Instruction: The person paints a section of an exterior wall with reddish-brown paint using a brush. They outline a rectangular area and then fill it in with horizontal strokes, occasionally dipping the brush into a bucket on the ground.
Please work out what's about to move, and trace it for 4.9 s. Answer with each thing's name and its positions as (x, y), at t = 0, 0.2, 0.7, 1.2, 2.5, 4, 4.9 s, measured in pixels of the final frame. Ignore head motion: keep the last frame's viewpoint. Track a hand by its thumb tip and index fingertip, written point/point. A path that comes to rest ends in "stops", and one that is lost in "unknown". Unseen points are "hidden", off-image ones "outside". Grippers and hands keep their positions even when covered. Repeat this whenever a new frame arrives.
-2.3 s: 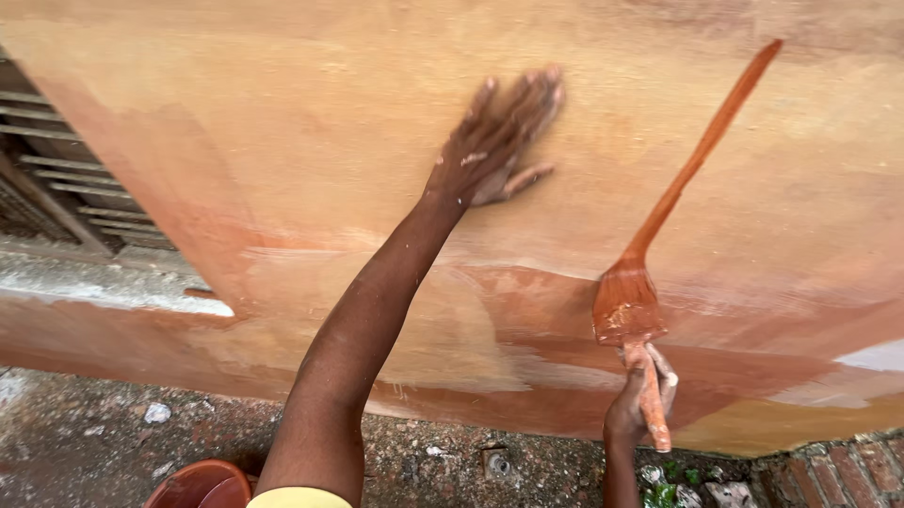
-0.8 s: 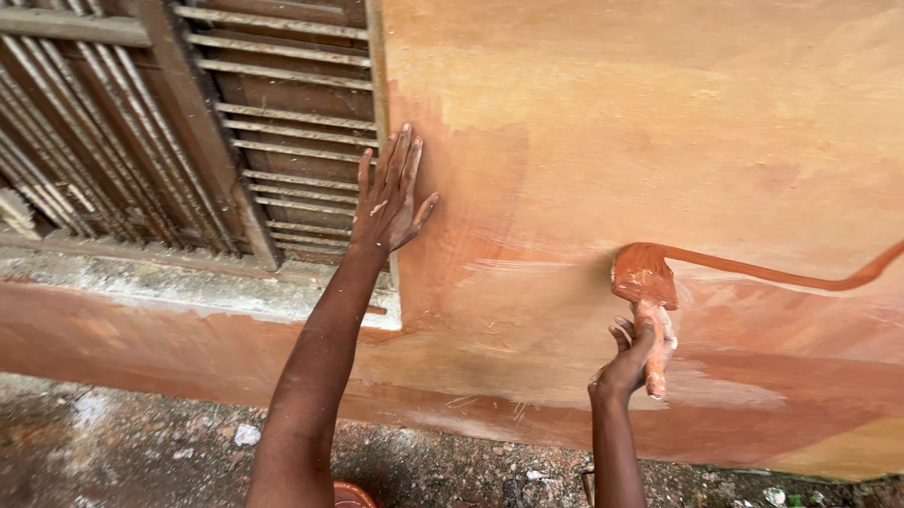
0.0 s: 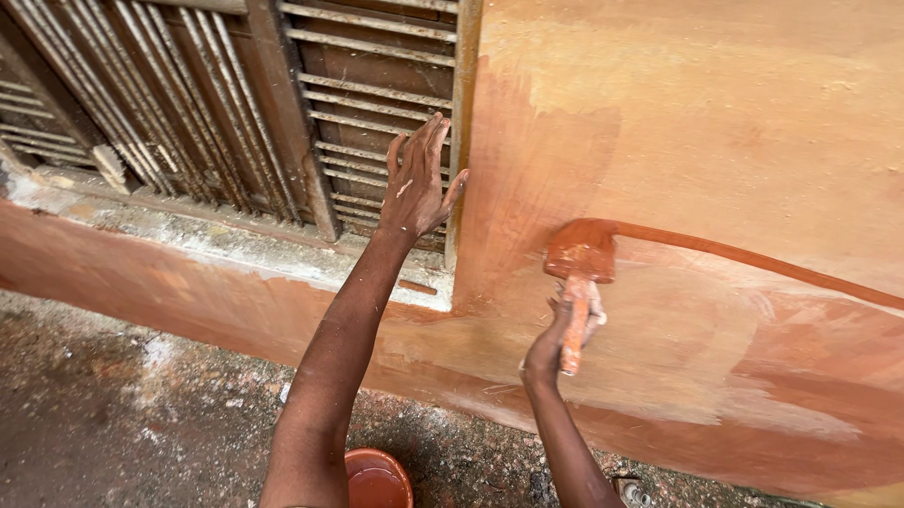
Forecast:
wide paintbrush with orange handle: (579, 286) (531, 277) (461, 267) (534, 91) (525, 96) outside outside
left hand: (465, 173)/(443, 121) (453, 174)/(431, 124) (429, 173)/(401, 127) (443, 161)/(410, 120) (453, 145)/(427, 114) (768, 207)/(766, 152) (760, 226)/(806, 157)
right hand: (569, 298)/(585, 292) (521, 287)/(534, 277) (459, 281)/(461, 268) (527, 127)/(541, 87) (576, 148)/(518, 104) outside outside

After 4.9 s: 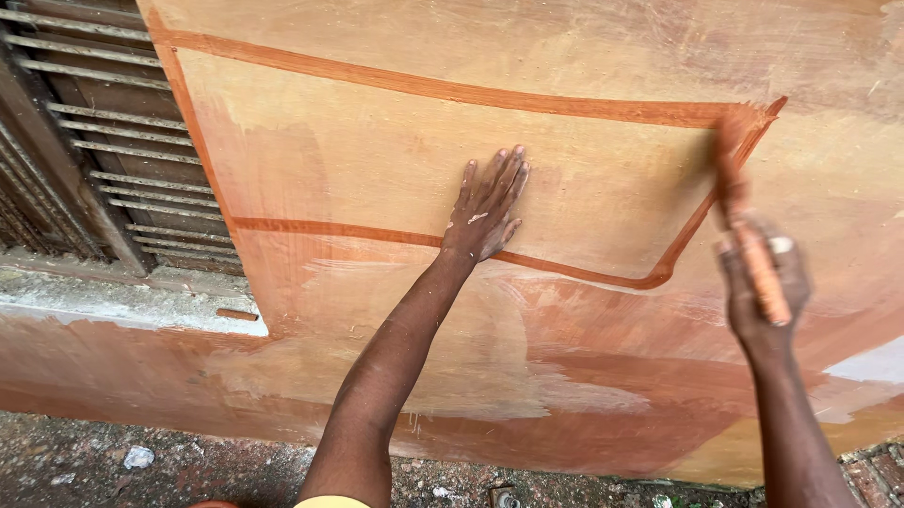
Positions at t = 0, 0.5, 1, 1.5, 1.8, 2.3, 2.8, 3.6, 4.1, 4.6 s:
wide paintbrush with orange handle: (737, 212) (714, 216) (668, 240) (750, 200) (685, 217) (609, 245) (629, 228) (609, 212) (573, 243) (560, 240)
left hand: (519, 223)/(527, 165) (519, 224)/(531, 168) (521, 220)/(531, 166) (518, 222)/(532, 166) (514, 226)/(528, 167) (494, 218)/(508, 161) (495, 217)/(510, 162) (490, 214)/(508, 159) (481, 222)/(494, 166) (438, 209)/(455, 154)
right hand: (726, 244)/(744, 226) (715, 247)/(726, 228) (672, 274)/(674, 254) (735, 231)/(756, 216) (672, 248)/(688, 229) (608, 273)/(613, 249) (618, 256)/(631, 234) (600, 254)/(603, 222) (581, 269)/(567, 244) (553, 267)/(550, 238)

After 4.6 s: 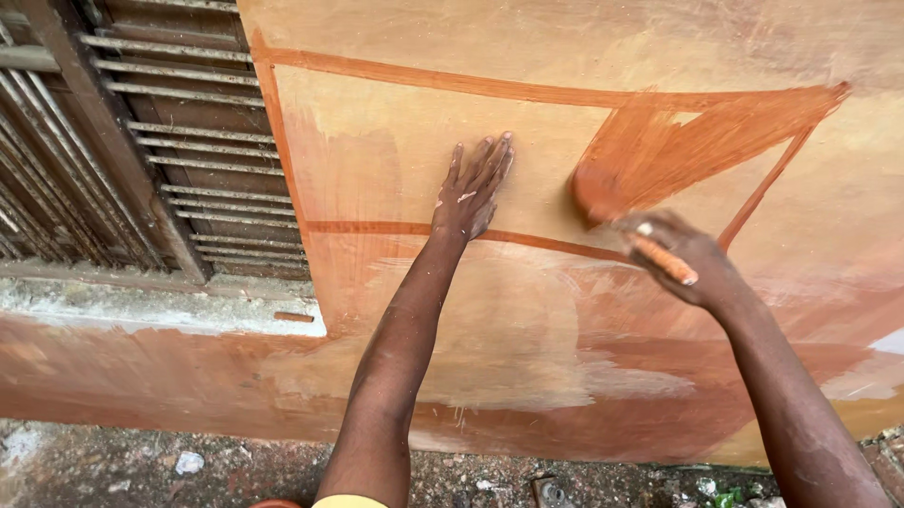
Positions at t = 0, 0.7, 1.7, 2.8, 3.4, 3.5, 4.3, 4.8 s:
wide paintbrush with orange handle: (629, 229) (693, 181) (689, 189) (751, 188) (734, 182) (767, 181) (628, 236) (759, 209)
left hand: (492, 206)/(511, 151) (494, 217)/(505, 160) (539, 231)/(529, 135) (540, 234)/(538, 137) (534, 235)/(531, 137) stops
right hand: (624, 255)/(618, 228) (691, 199)/(711, 169) (681, 203)/(697, 180) (740, 208)/(752, 189) (736, 201)/(741, 182) (769, 199)/(778, 181) (635, 256)/(635, 236) (740, 231)/(756, 212)

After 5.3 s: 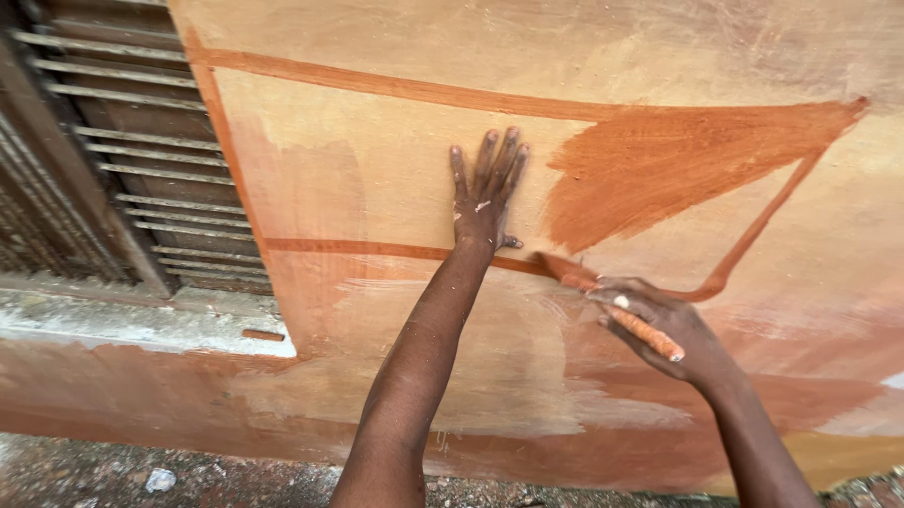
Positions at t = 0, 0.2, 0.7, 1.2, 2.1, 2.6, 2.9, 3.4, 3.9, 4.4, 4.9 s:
wide paintbrush with orange handle: (603, 299) (633, 246) (581, 274) (626, 194) (615, 171) (577, 297) (635, 218) (634, 311) (695, 278) (774, 239) (732, 310)
left hand: (516, 248)/(526, 145) (510, 250)/(529, 149) (472, 240)/(482, 165) (460, 221)/(486, 166) (463, 221)/(485, 167) (467, 224)/(481, 167) (489, 254)/(483, 184) (530, 275)/(520, 211) (565, 291)/(554, 232) (606, 282)/(599, 227) (609, 261)/(612, 214)
right hand: (603, 322)/(593, 297) (634, 276)/(625, 243) (590, 304)/(577, 276) (622, 233)/(613, 198) (649, 211)/(605, 186) (579, 310)/(566, 284) (665, 252)/(615, 226) (645, 326)/(622, 304) (738, 310)/(686, 282) (787, 266)/(763, 234) (738, 335)/(718, 305)

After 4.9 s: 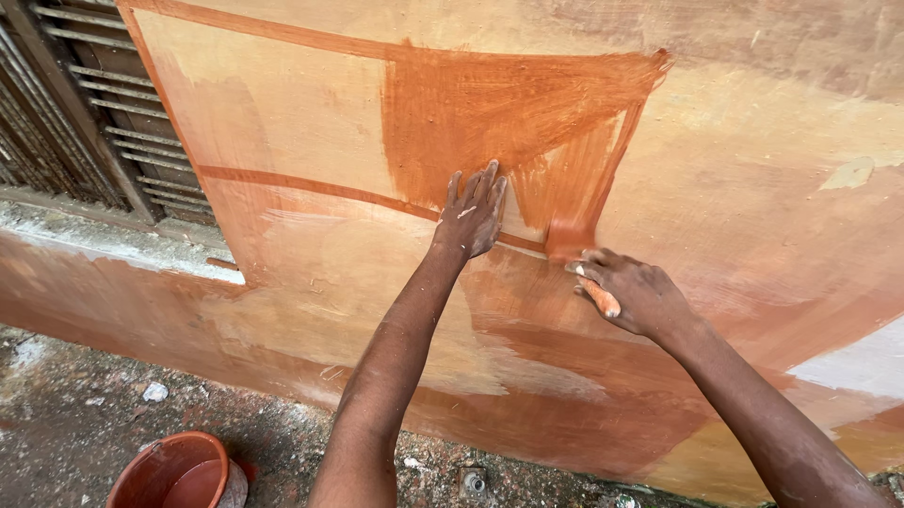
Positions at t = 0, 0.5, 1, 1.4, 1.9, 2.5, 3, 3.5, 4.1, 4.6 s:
wide paintbrush with orange handle: (579, 268) (642, 145) (603, 230) (634, 185) (630, 193) (578, 289) (592, 261) (582, 273) (574, 284) (606, 194)
left hand: (497, 222)/(500, 177) (501, 219)/(503, 174) (499, 219)/(498, 175) (501, 233)/(505, 189) (500, 240)/(504, 195) (496, 245)/(498, 201) (494, 257)/(498, 217) (479, 244)/(498, 207) (474, 245)/(488, 207) (471, 241)/(483, 201)
right hand: (578, 291)/(570, 264) (637, 198)/(627, 163) (606, 248)/(594, 230) (631, 218)/(643, 189) (629, 221)/(626, 177) (577, 310)/(570, 284) (623, 302)/(576, 262) (616, 307)/(568, 267) (567, 308)/(565, 283) (602, 228)/(598, 195)

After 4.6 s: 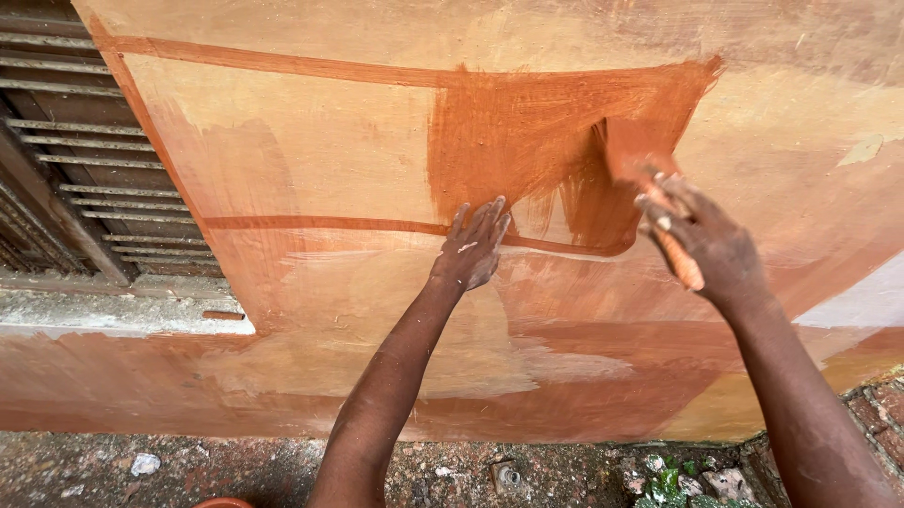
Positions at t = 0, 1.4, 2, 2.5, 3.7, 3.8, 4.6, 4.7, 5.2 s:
wide paintbrush with orange handle: (651, 198) (586, 259) (622, 299) (582, 234) (612, 289) (592, 275) (571, 271) (536, 266) (566, 267)
left hand: (497, 255)/(505, 213) (494, 237)/(503, 200) (484, 229)/(494, 193) (484, 228)/(492, 195) (464, 225)/(470, 194) (464, 225)/(470, 193) (439, 222)/(445, 192) (438, 221)/(445, 192) (416, 223)/(417, 195)
right hand: (648, 230)/(645, 199) (629, 268)/(579, 252) (626, 307)/(606, 293) (632, 258)/(568, 244) (618, 305)/(602, 294) (599, 291)/(577, 279) (583, 289)/(570, 287) (562, 270)/(519, 257) (582, 288)/(572, 282)

